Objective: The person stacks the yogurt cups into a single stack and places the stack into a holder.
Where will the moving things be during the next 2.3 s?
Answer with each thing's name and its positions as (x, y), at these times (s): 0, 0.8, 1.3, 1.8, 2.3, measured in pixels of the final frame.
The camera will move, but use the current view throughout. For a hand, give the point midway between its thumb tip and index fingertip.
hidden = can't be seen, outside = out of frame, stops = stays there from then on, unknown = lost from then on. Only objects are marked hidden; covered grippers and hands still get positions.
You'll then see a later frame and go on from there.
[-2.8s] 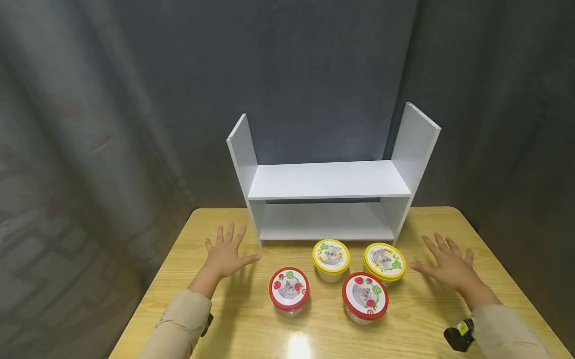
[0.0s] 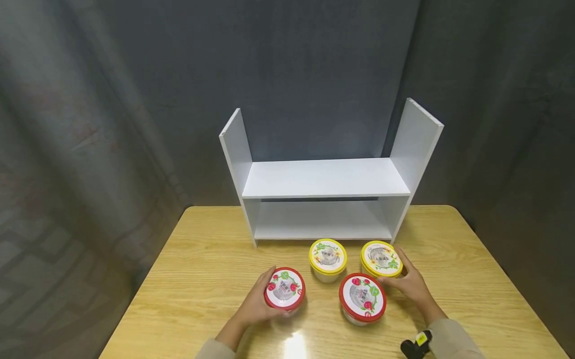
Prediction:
yogurt cup with red lid: (285, 291) (284, 276) (291, 259) (311, 246) (336, 243)
left hand: (284, 292) (283, 275) (291, 258) (311, 245) (336, 241)

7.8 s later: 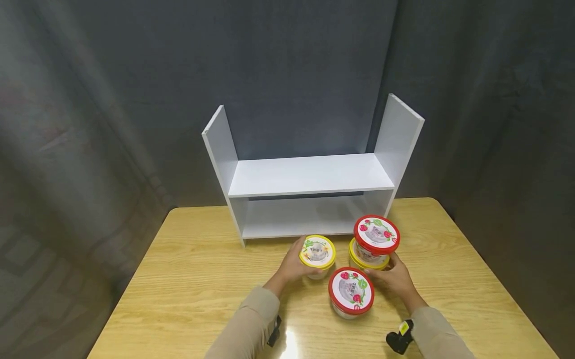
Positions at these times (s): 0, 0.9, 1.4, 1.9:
yogurt cup with yellow lid: (318, 255) (320, 248) (324, 241) (331, 226)
left hand: (317, 255) (319, 248) (323, 240) (328, 225)

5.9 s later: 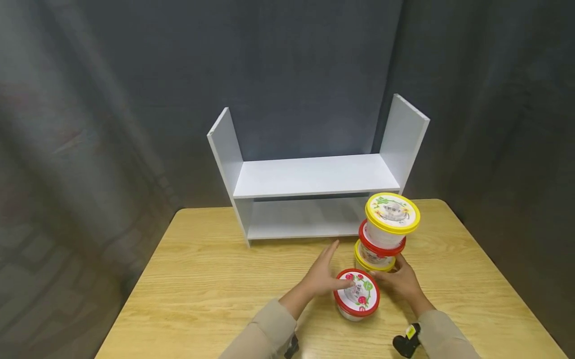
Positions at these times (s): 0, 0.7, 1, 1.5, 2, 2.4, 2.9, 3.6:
yogurt cup with red lid: (357, 296) (356, 295) (356, 294) (355, 293) (353, 284) (352, 275) (356, 259) (374, 217)
left hand: (351, 263) (355, 291) (356, 293) (355, 292) (353, 283) (352, 272) (353, 255) (365, 212)

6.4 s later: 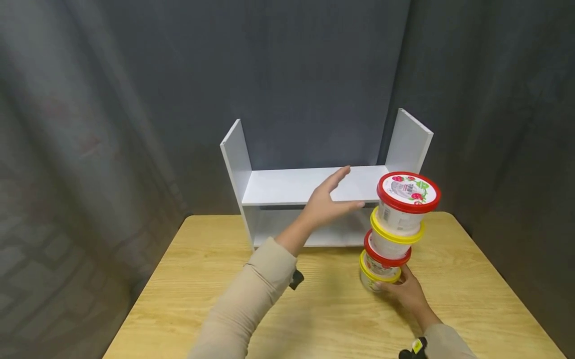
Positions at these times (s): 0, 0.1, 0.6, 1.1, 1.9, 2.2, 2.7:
left hand: (362, 184) (351, 185) (297, 191) (244, 175) (232, 161) stops

